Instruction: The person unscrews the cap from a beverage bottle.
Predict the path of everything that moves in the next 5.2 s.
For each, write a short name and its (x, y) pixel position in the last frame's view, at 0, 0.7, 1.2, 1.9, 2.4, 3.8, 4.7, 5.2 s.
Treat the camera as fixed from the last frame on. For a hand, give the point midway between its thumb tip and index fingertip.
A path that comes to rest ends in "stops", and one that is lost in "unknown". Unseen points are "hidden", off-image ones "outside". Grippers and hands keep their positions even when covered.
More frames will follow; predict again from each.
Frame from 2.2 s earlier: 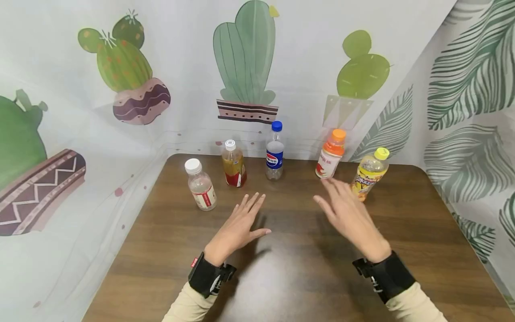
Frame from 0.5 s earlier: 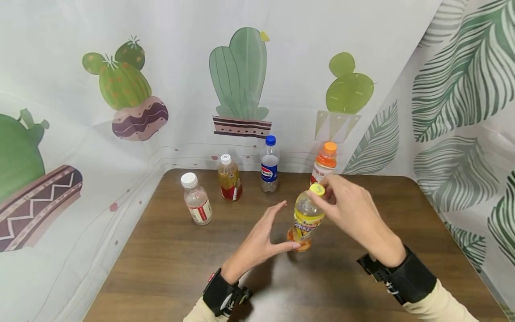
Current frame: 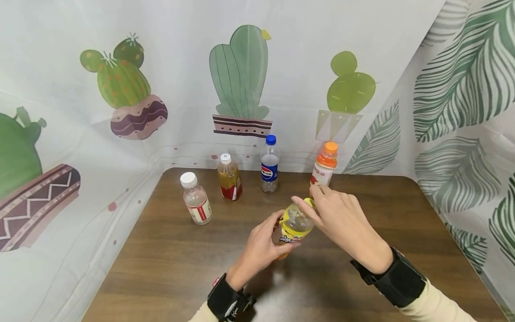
yellow-label iced tea bottle: (293, 229) (292, 237) (290, 243) (291, 236) (291, 237) (295, 240) (295, 243) (293, 229)
yellow bottle cap: (309, 203) (308, 204) (307, 209) (313, 209) (311, 207) (318, 210) (314, 217) (318, 207)
left hand: (291, 228) (292, 235) (289, 239) (287, 233) (289, 234) (294, 236) (294, 239) (289, 229)
right hand: (302, 204) (302, 205) (301, 210) (308, 210) (304, 209) (312, 212) (314, 213) (312, 208)

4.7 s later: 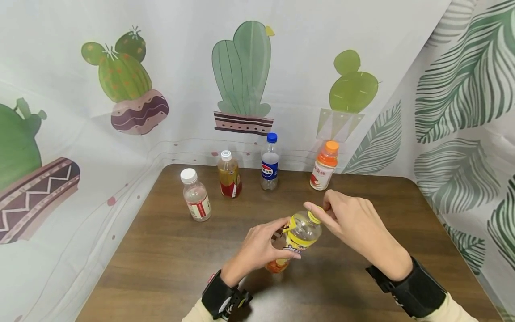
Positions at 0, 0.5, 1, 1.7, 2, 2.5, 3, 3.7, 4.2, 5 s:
yellow-label iced tea bottle: (295, 241) (293, 227) (292, 227) (293, 239) (296, 232) (296, 228) (296, 230) (295, 236) (294, 227) (296, 237)
yellow bottle cap: (315, 216) (318, 206) (317, 204) (314, 210) (313, 205) (318, 200) (315, 198) (311, 204) (318, 204) (314, 207)
left hand: (293, 237) (289, 227) (289, 227) (293, 237) (294, 228) (294, 227) (294, 227) (294, 233) (291, 226) (295, 236)
right hand: (314, 212) (312, 207) (309, 204) (305, 212) (309, 200) (310, 201) (309, 201) (306, 204) (311, 204) (305, 209)

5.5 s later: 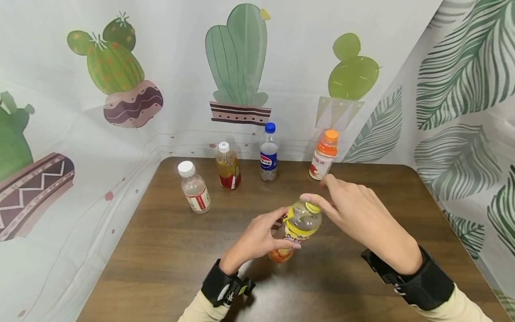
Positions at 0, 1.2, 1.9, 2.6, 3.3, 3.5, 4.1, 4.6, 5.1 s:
yellow-label iced tea bottle: (295, 231) (295, 232) (296, 233) (295, 234) (288, 228) (288, 227) (285, 224) (291, 221) (297, 222)
yellow bottle cap: (313, 206) (317, 207) (318, 208) (316, 208) (352, 219) (362, 231) (368, 244) stops
left hand: (294, 227) (293, 230) (294, 230) (293, 231) (287, 225) (286, 223) (282, 220) (288, 218) (295, 219)
right hand: (309, 197) (307, 210) (313, 213) (306, 211) (342, 221) (351, 231) (360, 243) (321, 208) (293, 208)

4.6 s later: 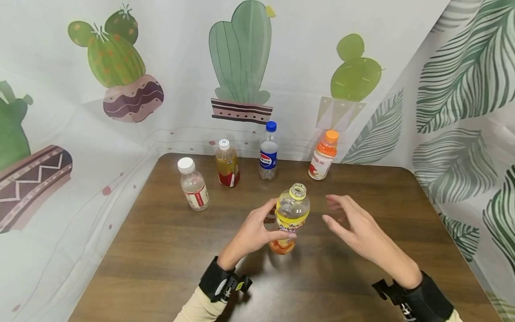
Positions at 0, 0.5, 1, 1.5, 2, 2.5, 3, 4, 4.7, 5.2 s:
yellow-label iced tea bottle: (290, 220) (297, 221) (320, 213) (361, 195) (372, 196) (376, 196) (376, 199) (374, 194) stops
left hand: (288, 218) (295, 218) (293, 216) (284, 214) (280, 213) (280, 213) (279, 213) (268, 215) stops
right hand: (321, 208) (294, 207) (321, 199) (368, 180) (379, 183) (383, 184) (394, 178) (324, 144) (326, 140) (323, 148)

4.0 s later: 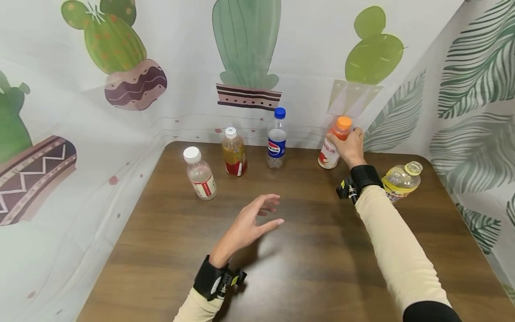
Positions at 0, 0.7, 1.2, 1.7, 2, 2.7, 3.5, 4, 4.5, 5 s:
orange-and-white drink bottle: (333, 146) (336, 144) (334, 152) (312, 198) (299, 210) (293, 213) (294, 214) (296, 220) (298, 214) (297, 214)
orange bottle cap: (344, 123) (348, 119) (351, 125) (322, 173) (307, 185) (314, 189) (317, 190) (317, 196) (323, 191) (323, 193)
left hand: (277, 208) (275, 208) (276, 208) (285, 209) (293, 216) (291, 216) (291, 218) (292, 223) (294, 217) (292, 217)
right hand: (336, 132) (338, 129) (336, 137) (310, 184) (297, 199) (306, 192) (308, 193) (309, 199) (319, 196) (314, 194)

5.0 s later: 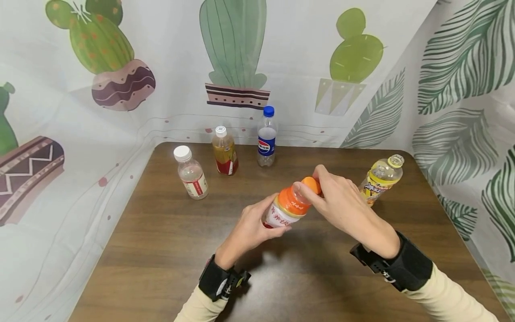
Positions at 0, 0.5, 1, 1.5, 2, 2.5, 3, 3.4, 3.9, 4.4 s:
right hand: (302, 187) (302, 193) (302, 198) (309, 186) (309, 188) (307, 187) (300, 190) (300, 193) (304, 178) (307, 192)

